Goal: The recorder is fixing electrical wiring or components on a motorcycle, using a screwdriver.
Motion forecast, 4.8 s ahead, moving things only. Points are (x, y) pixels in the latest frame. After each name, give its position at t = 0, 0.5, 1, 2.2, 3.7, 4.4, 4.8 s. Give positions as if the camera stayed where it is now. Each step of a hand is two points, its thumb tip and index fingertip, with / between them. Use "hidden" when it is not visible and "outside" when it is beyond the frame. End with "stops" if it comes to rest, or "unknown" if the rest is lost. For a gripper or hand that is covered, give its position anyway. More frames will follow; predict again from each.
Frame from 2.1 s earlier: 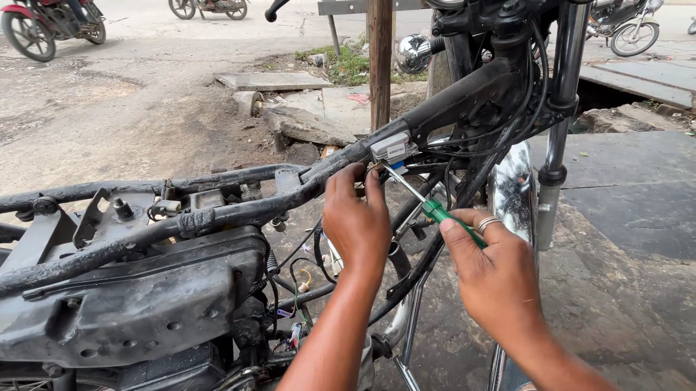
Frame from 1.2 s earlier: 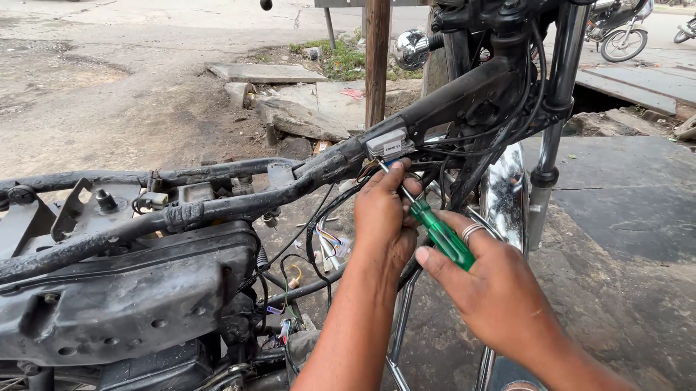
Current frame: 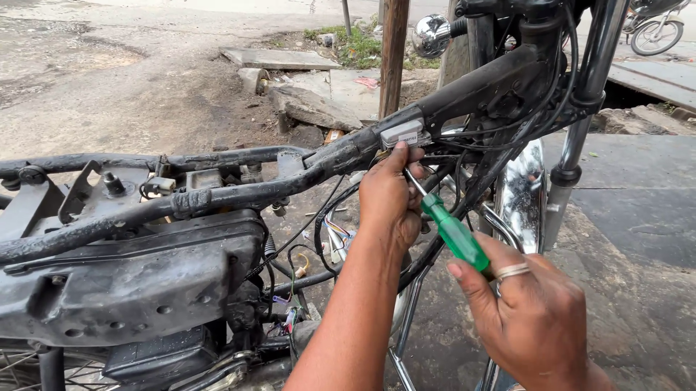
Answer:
green-handled screwdriver: (435, 206) (453, 208) (452, 202) (452, 203) (447, 196) (442, 216) (431, 223)
left hand: (404, 145)/(422, 155) (456, 183)/(459, 189) (442, 178)/(445, 191) (439, 169)/(457, 179) (441, 183)/(445, 183) (449, 183)/(449, 178) (429, 177)/(433, 175)
right hand: (457, 266)/(475, 239) (465, 258)/(488, 230) (471, 255)/(501, 222) (470, 232)/(482, 223) (449, 248)/(476, 213) (458, 221)/(461, 244) (433, 289)/(439, 245)

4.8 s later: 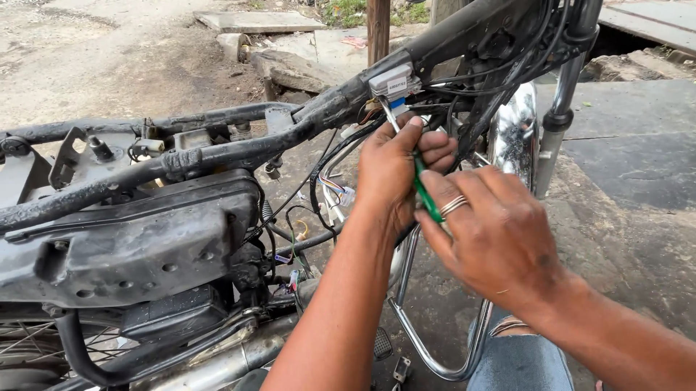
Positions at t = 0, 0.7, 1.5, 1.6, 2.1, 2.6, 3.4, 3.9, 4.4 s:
green-handled screwdriver: (416, 161) (439, 138) (432, 139) (431, 139) (431, 141) (431, 139) (427, 137) (434, 136) (434, 119)
left hand: (413, 118)/(418, 116) (433, 107)/(437, 110) (423, 112)/(430, 119) (423, 111)/(432, 114) (428, 112)/(435, 116) (427, 108)/(435, 111) (399, 106)/(406, 120) (402, 129)/(359, 58) (404, 123)/(374, 57)
right hand: (419, 221)/(424, 178) (461, 174)/(490, 179) (451, 175)/(477, 162) (449, 176)/(475, 161) (453, 178)/(478, 171) (437, 184)/(459, 137) (440, 171)/(457, 145) (440, 152)/(453, 150) (466, 140)/(470, 126)

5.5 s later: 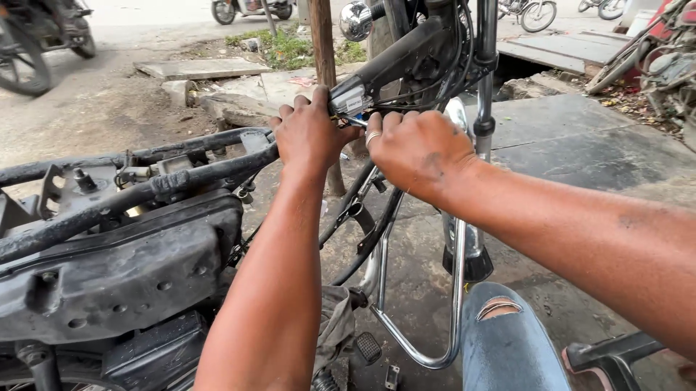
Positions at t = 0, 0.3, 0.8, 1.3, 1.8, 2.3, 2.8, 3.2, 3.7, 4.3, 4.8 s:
green-handled screwdriver: (368, 126) (366, 128) (385, 139) (387, 135) (385, 136) (376, 136) (372, 135) (378, 137) (367, 132) (381, 148) (437, 121)
left hand: (359, 136)/(321, 90) (357, 137)/(322, 95) (355, 135)/(322, 93) (341, 136)/(318, 90) (339, 126)/(319, 92) (338, 126)/(320, 91) (337, 125)/(321, 92) (339, 124)/(320, 92) (348, 131)/(321, 98) (337, 136)/(321, 94) (328, 130)/(322, 92)
right hand: (392, 143)/(386, 122) (393, 147)/(382, 122) (382, 150)/(391, 136) (388, 146)/(389, 124) (395, 146)/(392, 122) (394, 157)/(384, 134) (392, 162)/(378, 138) (392, 156)/(377, 131) (375, 140)/(381, 137) (385, 145)/(386, 140) (438, 131)/(438, 114)

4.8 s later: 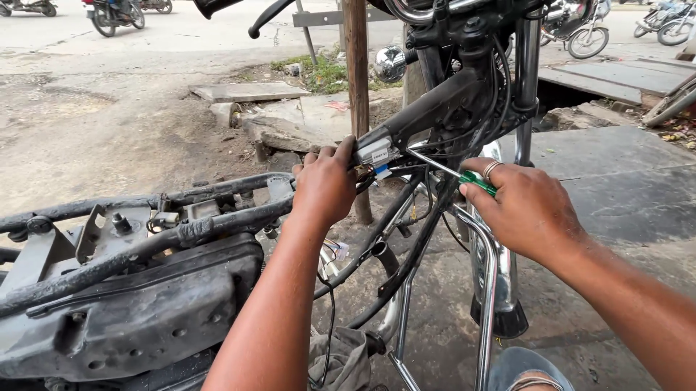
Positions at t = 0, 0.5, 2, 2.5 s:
green-handled screwdriver: (464, 177) (443, 175) (438, 162) (421, 162)
left hand: (352, 175)/(349, 138) (381, 178)/(350, 135) (386, 187)/(352, 140) (379, 198)/(350, 144)
right hand: (465, 188)/(466, 169) (445, 182)/(447, 168) (436, 151)/(460, 160) (446, 172)/(452, 172)

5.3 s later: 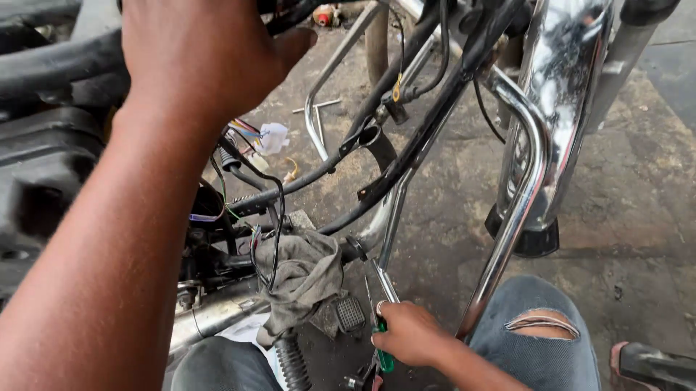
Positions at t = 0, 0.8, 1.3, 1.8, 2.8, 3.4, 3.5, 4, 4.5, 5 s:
green-handled screwdriver: (380, 324) (389, 293) (443, 27) outside (437, 91) outside outside outside outside outside
black wire with brass ring terminal: (400, 89) (400, 89) (404, 68) hidden hidden outside outside outside outside outside
right hand: (378, 339)/(385, 325) (392, 291)/(380, 287) (399, 38)/(407, 43) (440, 0)/(445, 2) (424, 39)/(429, 21) outside outside outside outside outside

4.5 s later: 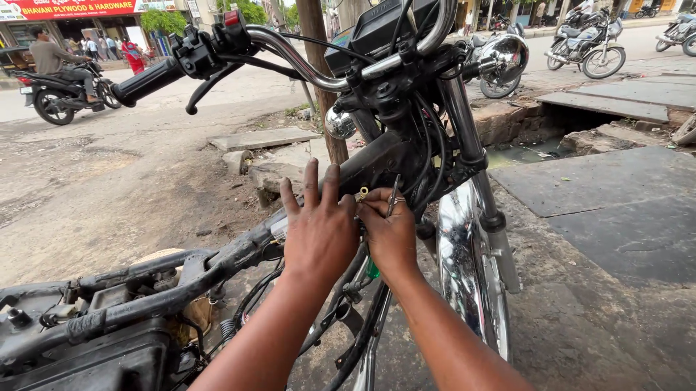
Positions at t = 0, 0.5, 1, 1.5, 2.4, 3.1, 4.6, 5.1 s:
green-handled screwdriver: (387, 219) (418, 166) (549, 171) (483, 236) (435, 185) (432, 180) (444, 168) (455, 173)
black wire with brass ring terminal: (361, 195) (342, 192) (333, 187) (326, 185) (327, 185) (323, 186) (326, 184) (330, 193)
left hand: (351, 216)/(344, 204) (342, 208)/(338, 206) (344, 205)/(336, 202) (330, 193)/(323, 175) (342, 203)/(331, 187) (338, 200)/(330, 185) stops
right hand: (361, 202)/(366, 197) (392, 162)/(400, 170) (554, 135)/(548, 139) (487, 239)/(502, 198) (449, 207)/(442, 186) (432, 194)/(443, 168) (446, 186)/(477, 172) (459, 184)/(511, 200)

